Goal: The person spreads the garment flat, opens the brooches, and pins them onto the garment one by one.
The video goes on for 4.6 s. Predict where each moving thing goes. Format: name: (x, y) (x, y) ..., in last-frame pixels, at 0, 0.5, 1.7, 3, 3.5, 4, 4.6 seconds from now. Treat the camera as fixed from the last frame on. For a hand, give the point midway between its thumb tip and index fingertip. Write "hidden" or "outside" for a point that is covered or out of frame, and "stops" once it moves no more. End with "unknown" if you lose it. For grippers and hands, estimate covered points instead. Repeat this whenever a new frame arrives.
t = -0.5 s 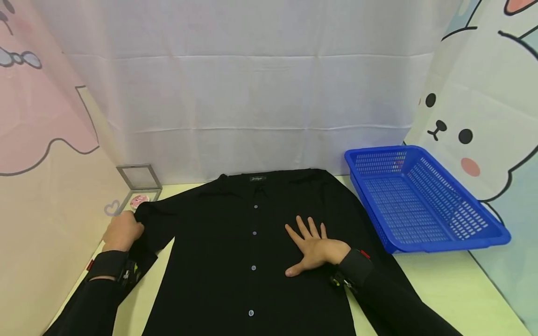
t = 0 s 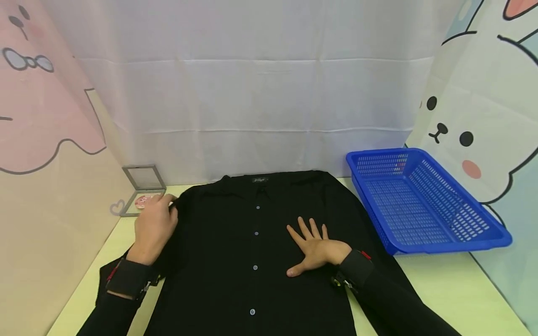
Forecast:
left hand: (172, 204) (235, 239) (159, 242) (141, 310) (174, 308) (183, 260) (188, 239)

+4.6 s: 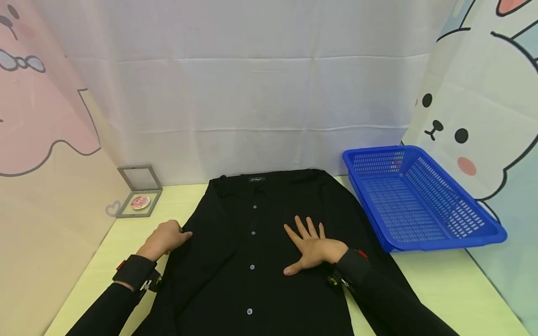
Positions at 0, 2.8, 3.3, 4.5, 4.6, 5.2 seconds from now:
left hand: (184, 240) (139, 247) (213, 217) (194, 214) (193, 204) (189, 194)

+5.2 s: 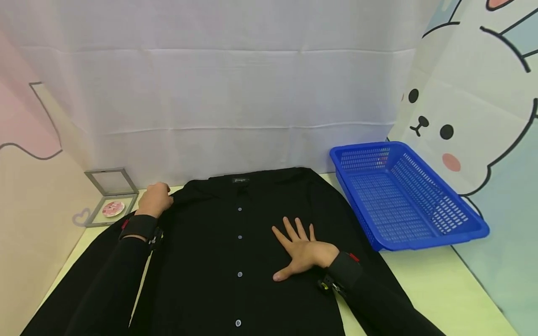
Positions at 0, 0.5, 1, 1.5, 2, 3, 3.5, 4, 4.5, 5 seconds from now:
left hand: (169, 197) (164, 194) (171, 196) (208, 236) (220, 275) (224, 260) (241, 249) unknown

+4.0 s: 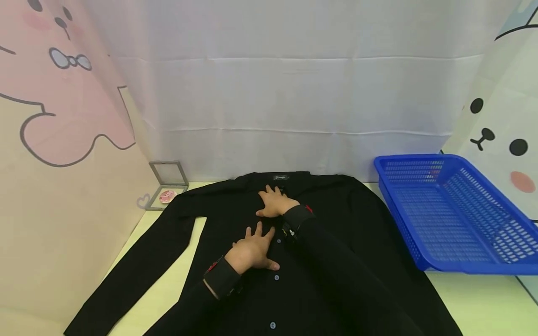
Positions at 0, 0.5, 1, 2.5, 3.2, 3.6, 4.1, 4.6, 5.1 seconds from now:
right hand: (256, 202) (282, 231) (304, 260) (307, 264) (309, 259) (313, 255) (311, 245) (310, 235) (304, 238)

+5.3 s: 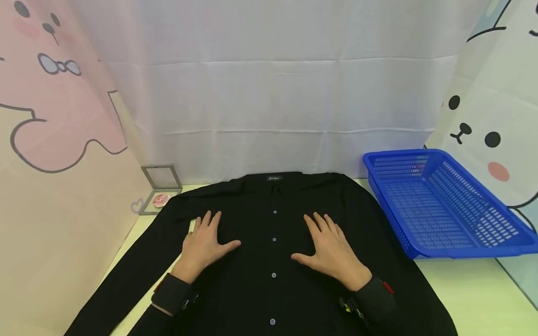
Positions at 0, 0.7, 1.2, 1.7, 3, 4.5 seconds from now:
round pink brooch: (161, 200) hidden hidden hidden (165, 201) (293, 253)
left hand: (228, 226) (175, 188) (165, 191) (168, 202) (163, 201) (291, 249)

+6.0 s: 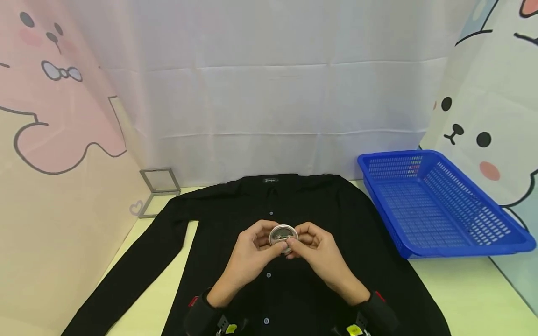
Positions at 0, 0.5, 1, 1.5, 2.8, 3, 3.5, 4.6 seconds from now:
round pink brooch: (283, 237) (280, 241) (280, 240) (280, 241) (280, 236) (280, 238) (241, 219) (253, 208)
left hand: (285, 236) (283, 239) (286, 239) (286, 241) (284, 238) (283, 238) (246, 220) (255, 209)
right hand: (289, 238) (289, 242) (285, 243) (289, 242) (290, 238) (291, 238) (309, 226) (282, 214)

